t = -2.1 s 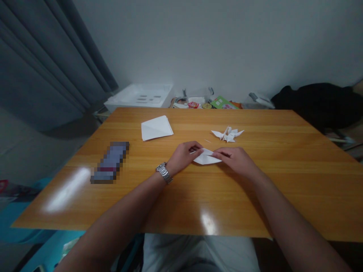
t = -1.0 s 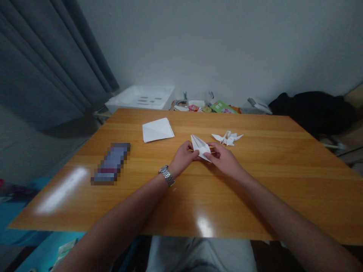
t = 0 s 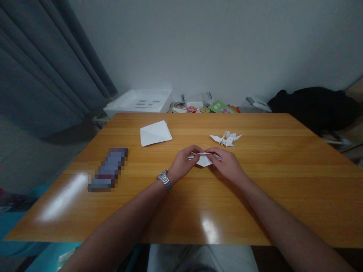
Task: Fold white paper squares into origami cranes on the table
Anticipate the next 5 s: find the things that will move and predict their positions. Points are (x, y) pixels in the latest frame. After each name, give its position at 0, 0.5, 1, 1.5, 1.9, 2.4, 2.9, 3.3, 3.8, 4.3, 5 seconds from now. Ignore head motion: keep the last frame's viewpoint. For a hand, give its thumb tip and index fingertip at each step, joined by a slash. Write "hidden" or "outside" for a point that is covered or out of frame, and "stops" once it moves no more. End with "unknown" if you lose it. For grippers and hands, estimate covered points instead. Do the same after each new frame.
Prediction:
right hand: (208, 155)/(204, 153) (208, 156)/(205, 157) (207, 157)/(203, 154) (207, 160)/(203, 153) (207, 155)/(205, 150) (211, 151)/(207, 148) (211, 152)/(207, 145) (210, 152)/(208, 148) (210, 152)/(210, 152) stops

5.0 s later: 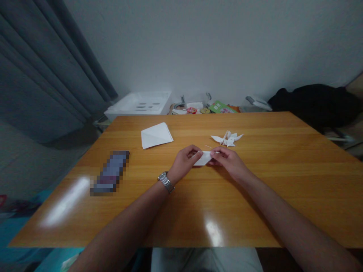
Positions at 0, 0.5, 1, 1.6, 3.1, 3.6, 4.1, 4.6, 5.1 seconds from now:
right hand: (211, 153)/(210, 154) (210, 154)/(209, 156) (209, 155)/(208, 159) (209, 156)/(207, 162) (208, 158)/(206, 162) (212, 153)/(211, 156) stops

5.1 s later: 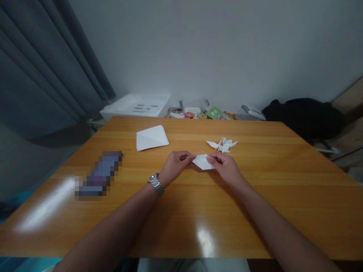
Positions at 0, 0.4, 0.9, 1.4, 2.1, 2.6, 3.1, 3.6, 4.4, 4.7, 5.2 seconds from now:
partly folded white origami paper: (202, 162) (201, 165) (199, 162) (200, 161) (203, 163) (202, 163) (201, 163) (199, 163) (202, 163) (196, 167) (198, 167)
left hand: (196, 156)/(195, 162) (199, 159)/(199, 160) (195, 156)/(195, 158) (194, 158)/(195, 152) (203, 178)/(204, 164) (200, 175)/(204, 163) (199, 175)/(204, 162) (193, 175)/(198, 164) (197, 173)/(198, 164) (192, 172)/(193, 167) (194, 169)/(195, 169)
right hand: (207, 158)/(205, 160) (204, 161)/(202, 163) (206, 159)/(203, 162) (207, 159)/(205, 159) (203, 165)/(202, 153) (199, 171)/(199, 156) (199, 171)/(200, 155) (198, 171)/(199, 156) (208, 166)/(210, 155) (202, 171)/(196, 166) (202, 173)/(197, 166)

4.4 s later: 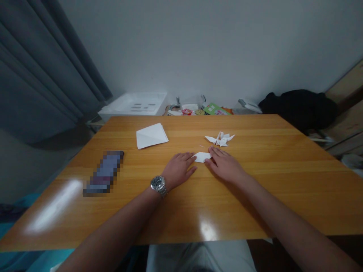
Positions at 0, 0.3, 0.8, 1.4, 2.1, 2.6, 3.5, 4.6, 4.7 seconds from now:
left hand: (197, 168)/(197, 158) (192, 167)/(192, 162) (194, 163)/(195, 163) (192, 158)/(193, 157) (195, 169)/(198, 165) (196, 167)/(197, 164) (198, 165)/(197, 166) stops
right hand: (207, 160)/(208, 149) (201, 165)/(196, 160) (201, 166)/(196, 161) (204, 157)/(200, 155) (202, 162)/(200, 161) (201, 165)/(199, 166) stops

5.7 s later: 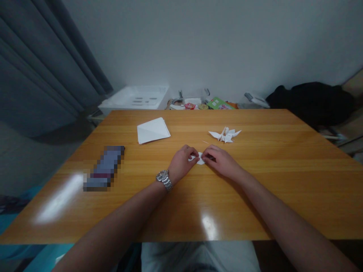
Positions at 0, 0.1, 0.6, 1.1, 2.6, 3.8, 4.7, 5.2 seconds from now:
left hand: (198, 158)/(198, 157) (198, 158)/(198, 157) (199, 158)/(198, 159) (200, 167)/(201, 159) (193, 161)/(196, 156) (197, 165)/(200, 156) (192, 160)/(196, 157) (198, 164)/(198, 162)
right hand: (204, 158)/(203, 160) (204, 158)/(203, 161) (205, 163)/(200, 164) (207, 163)/(199, 159) (209, 162)/(202, 153) (208, 160)/(201, 152) (206, 163)/(198, 158) (204, 163)/(199, 164)

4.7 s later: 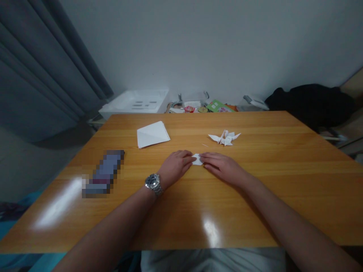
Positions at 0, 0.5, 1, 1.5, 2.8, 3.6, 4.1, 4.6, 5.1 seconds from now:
left hand: (192, 163)/(196, 160) (198, 168)/(198, 165) (199, 166)/(199, 166) (199, 164)/(198, 165) (198, 171)/(199, 165) (196, 172)/(197, 161) (197, 173)/(199, 161) (200, 169)/(200, 158) (198, 167)/(200, 160)

